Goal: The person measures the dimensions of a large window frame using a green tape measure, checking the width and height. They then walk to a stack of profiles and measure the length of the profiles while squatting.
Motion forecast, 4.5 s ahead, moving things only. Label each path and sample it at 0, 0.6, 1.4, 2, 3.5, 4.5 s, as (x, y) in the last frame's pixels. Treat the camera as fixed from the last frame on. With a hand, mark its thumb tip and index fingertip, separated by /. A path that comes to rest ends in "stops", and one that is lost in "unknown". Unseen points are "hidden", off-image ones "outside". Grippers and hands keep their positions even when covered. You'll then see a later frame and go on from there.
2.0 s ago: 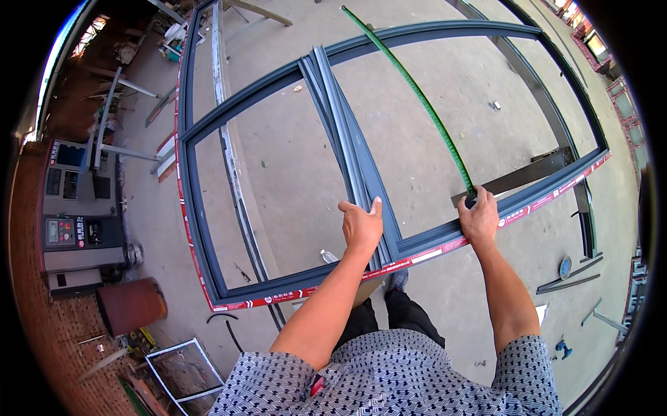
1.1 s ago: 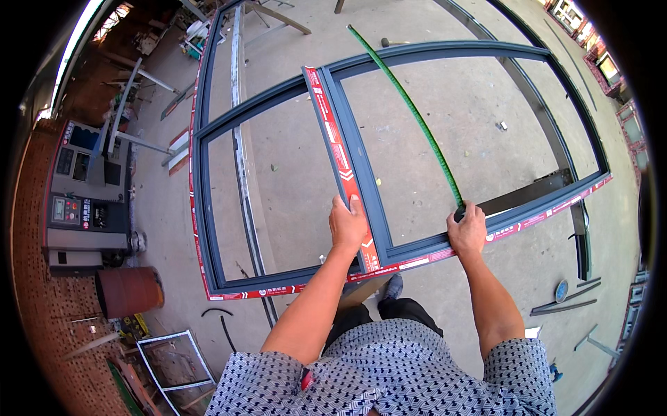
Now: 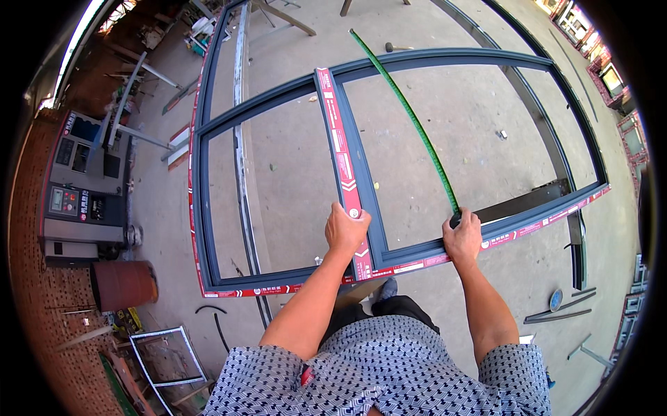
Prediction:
green tape measure with black case: (416, 121) (409, 116) (414, 125) (426, 148) (416, 114) (369, 112)
short aluminium profile with red film: (344, 170) (343, 169) (343, 175) (341, 180) (314, 174) (362, 146)
left hand: (361, 212)/(346, 211) (364, 209)/(338, 203) (366, 207)/(344, 210) (357, 206)/(345, 208) (331, 225)/(323, 222) (371, 195)/(355, 193)
right hand: (451, 220)/(462, 209) (449, 218)/(460, 207) (447, 217)/(459, 205) (445, 218)/(457, 206) (449, 220)/(460, 210) (438, 228)/(447, 214)

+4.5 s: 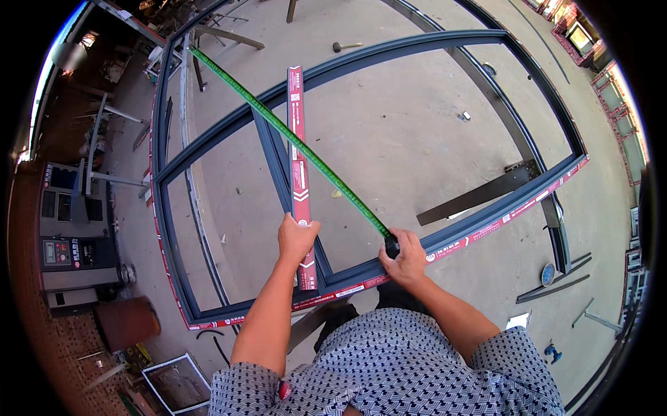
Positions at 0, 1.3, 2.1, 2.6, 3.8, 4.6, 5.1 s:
green tape measure with black case: (296, 141) (445, 122) (444, 110) (426, 104) (530, 114) (304, 203) (266, 288)
short aluminium profile with red film: (299, 175) (480, 230) (460, 219) (456, 198) (561, 163) (547, 164) (547, 164)
left hand: (314, 222)/(300, 221) (427, 254)/(423, 236) (406, 262)/(399, 245) (411, 249)/(401, 235) (541, 193)/(530, 178) (376, 239)/(380, 235) (282, 285)/(292, 286)
right hand: (385, 246)/(393, 230) (457, 260)/(471, 248) (455, 267)/(468, 254) (458, 264)/(470, 249) (543, 255)/(552, 245) (446, 276)/(445, 259) (406, 280)/(396, 265)

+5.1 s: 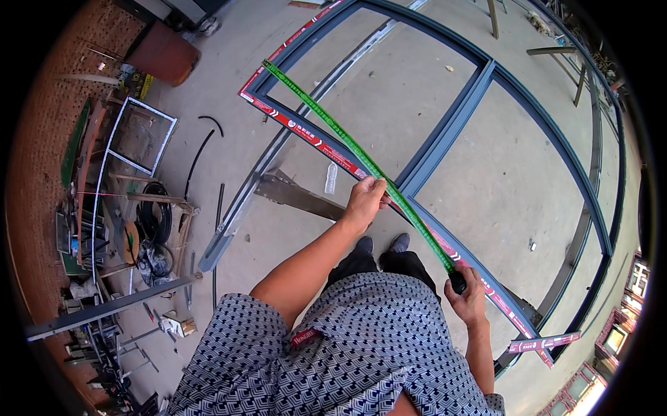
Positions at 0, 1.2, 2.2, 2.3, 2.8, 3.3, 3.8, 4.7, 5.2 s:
green tape measure with black case: (369, 164) (356, 148) (342, 144) (343, 144) (368, 162) (377, 173) (375, 165) (374, 161) (376, 158)
left hand: (384, 179)/(386, 188) (340, 136)/(339, 142) (319, 125)/(317, 132) (318, 125)/(316, 131) (309, 120)/(307, 126) (300, 118)/(299, 122) (305, 119)/(303, 124) (310, 119)/(309, 124) (310, 119)/(308, 124)
right hand: (450, 283)/(457, 268) (460, 248)/(461, 239) (463, 243)/(464, 237) (462, 242)/(463, 237) (455, 240)/(457, 232) (450, 238)/(452, 231) (467, 245)/(468, 238) (473, 242)/(475, 244) (473, 239)/(475, 241)

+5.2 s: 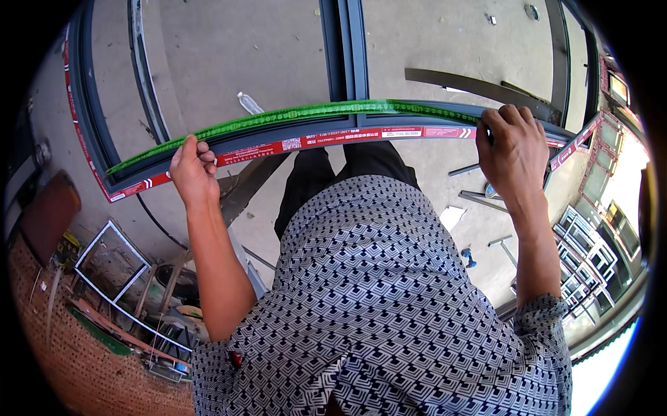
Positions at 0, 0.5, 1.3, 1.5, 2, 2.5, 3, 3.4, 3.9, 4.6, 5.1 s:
green tape measure with black case: (302, 112) (305, 113) (304, 114) (300, 114) (295, 115) (307, 111) (319, 107) (329, 106) (339, 103) stops
left hand: (191, 134)/(196, 140) (192, 134)/(198, 139) (194, 134)/(201, 138) (194, 133)/(202, 138) (199, 130)/(207, 133) (210, 122)/(218, 125) (218, 117)/(227, 120) (219, 115)/(228, 120) (220, 115)/(228, 120) (216, 117)/(218, 122) (211, 120)/(215, 123)
right hand: (487, 125)/(490, 124) (497, 144)/(502, 143) (498, 151)/(504, 143) (496, 152)/(503, 149) (500, 159)/(505, 158) (505, 165)/(510, 164) (508, 166)/(510, 165) (512, 165)/(510, 164) (508, 159)/(510, 155) (504, 155)/(506, 152) (500, 157)/(504, 151)

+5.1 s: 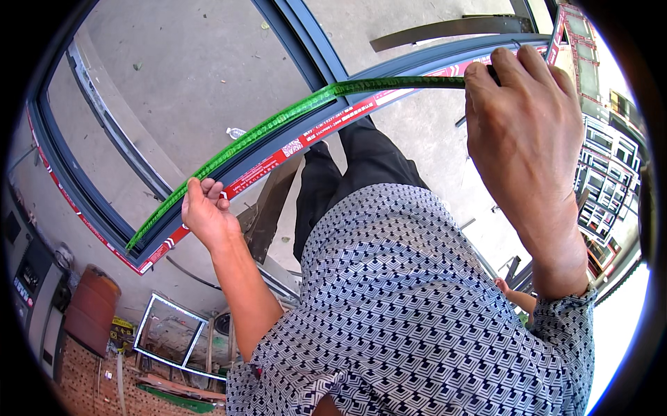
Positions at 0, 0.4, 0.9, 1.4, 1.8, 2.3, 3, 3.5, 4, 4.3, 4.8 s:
green tape measure with black case: (289, 114) (291, 115) (289, 116) (279, 123) (278, 124) (267, 130) (248, 141) (154, 109) hidden hidden hidden
left hand: (191, 176)/(198, 178) (188, 180)/(196, 182) (187, 182)/(195, 184) (186, 181)/(194, 184) (187, 180)/(192, 182) (191, 176)/(198, 176) (196, 171)/(207, 168) (111, 166)/(123, 160) (46, 85)/(53, 79) unknown
right hand: (485, 85)/(485, 75) (486, 88)/(485, 81) (486, 91)/(485, 82) (485, 95)/(489, 92) (487, 99)/(488, 91) (479, 107)/(479, 103) (474, 92)/(473, 91) outside unknown

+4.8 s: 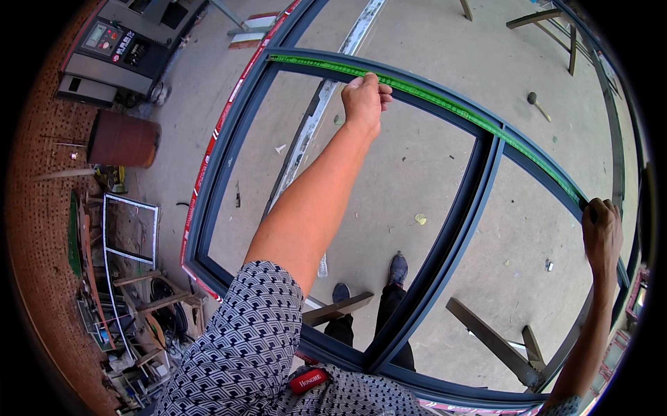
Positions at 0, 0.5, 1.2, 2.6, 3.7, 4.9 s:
green tape measure with black case: (443, 104) (441, 105) (467, 113) (468, 123) (467, 121) (470, 148)
left hand: (374, 73)/(380, 81) (372, 74)/(378, 82) (368, 71)/(373, 77) (364, 77)/(367, 81) (362, 76)/(365, 80) (345, 83)/(348, 90)
right hand: (593, 207)/(594, 212) (590, 204)/(591, 209) (597, 180)/(599, 191) (594, 137)/(599, 150) (592, 146)/(598, 163) (586, 235)/(586, 235)

